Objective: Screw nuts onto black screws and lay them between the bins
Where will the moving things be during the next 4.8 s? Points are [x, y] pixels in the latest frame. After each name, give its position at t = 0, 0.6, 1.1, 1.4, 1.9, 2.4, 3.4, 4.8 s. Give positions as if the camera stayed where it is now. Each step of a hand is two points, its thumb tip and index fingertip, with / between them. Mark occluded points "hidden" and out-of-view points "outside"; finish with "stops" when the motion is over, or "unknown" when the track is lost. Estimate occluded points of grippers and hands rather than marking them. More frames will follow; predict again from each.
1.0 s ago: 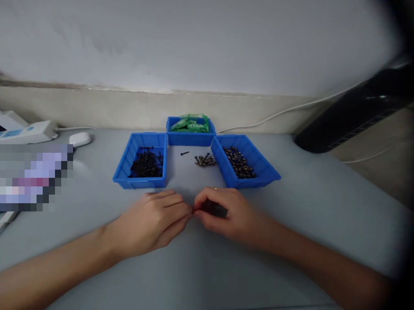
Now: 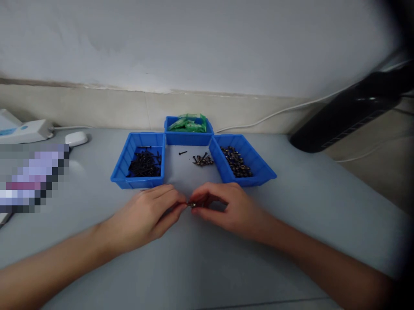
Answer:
black screw with metal nut: [191, 205] [191, 206] [193, 205] [191, 205] [190, 200] [192, 202] [194, 213] [194, 207]
left hand: [183, 208]/[182, 211] [186, 210]/[188, 216] [186, 208]/[187, 215] [186, 211]/[185, 215] [184, 205]/[186, 208] [185, 205]/[185, 206] [190, 215]/[190, 220] [188, 213]/[188, 219]
right hand: [195, 210]/[190, 203] [194, 211]/[192, 205] [195, 211]/[191, 205] [196, 209]/[190, 205] [196, 206]/[193, 204] [195, 207]/[192, 202] [194, 219]/[202, 221] [195, 216]/[197, 211]

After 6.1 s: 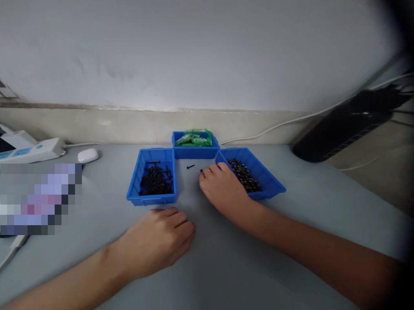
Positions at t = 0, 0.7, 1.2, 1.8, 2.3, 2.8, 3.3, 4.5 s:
left hand: [194, 234]/[185, 241] [195, 223]/[193, 220] [199, 226]/[193, 231] [199, 228]/[194, 232] [203, 227]/[196, 232] [203, 229]/[196, 232] [200, 228]/[194, 234] [200, 226]/[194, 233]
right hand: [208, 182]/[205, 183] [204, 215]/[195, 214] [205, 224]/[198, 221] [206, 226]/[204, 227] [207, 227]/[205, 227] [208, 227]/[205, 227] [207, 227]/[204, 227] [206, 226]/[204, 224]

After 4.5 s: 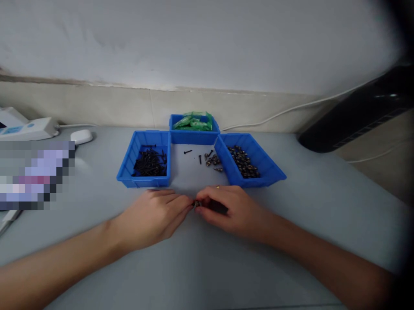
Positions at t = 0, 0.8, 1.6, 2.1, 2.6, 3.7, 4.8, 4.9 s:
left hand: [190, 209]/[185, 217] [189, 207]/[184, 215] [188, 208]/[183, 214] [190, 209]/[188, 210] [191, 211]/[193, 210] [193, 215]/[189, 213] stops
right hand: [198, 210]/[196, 208] [198, 208]/[199, 208] [197, 206]/[194, 205] [196, 206]/[189, 206] [198, 204]/[194, 211] [199, 209]/[203, 217] [203, 210]/[202, 213] [204, 210]/[202, 212]

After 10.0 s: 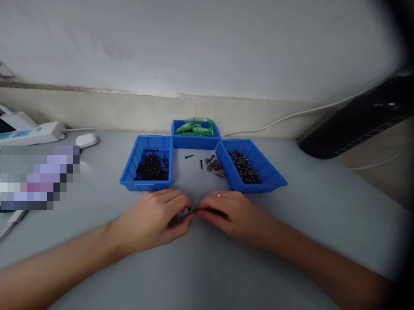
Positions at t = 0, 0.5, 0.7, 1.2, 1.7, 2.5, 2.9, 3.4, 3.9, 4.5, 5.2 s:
right hand: [200, 212]/[197, 214] [200, 213]/[197, 216] [201, 216]/[198, 218] [201, 214]/[199, 217] [200, 215]/[203, 223] [199, 215]/[198, 215] [202, 215]/[200, 219] [203, 215]/[205, 221] [203, 215]/[201, 218] stops

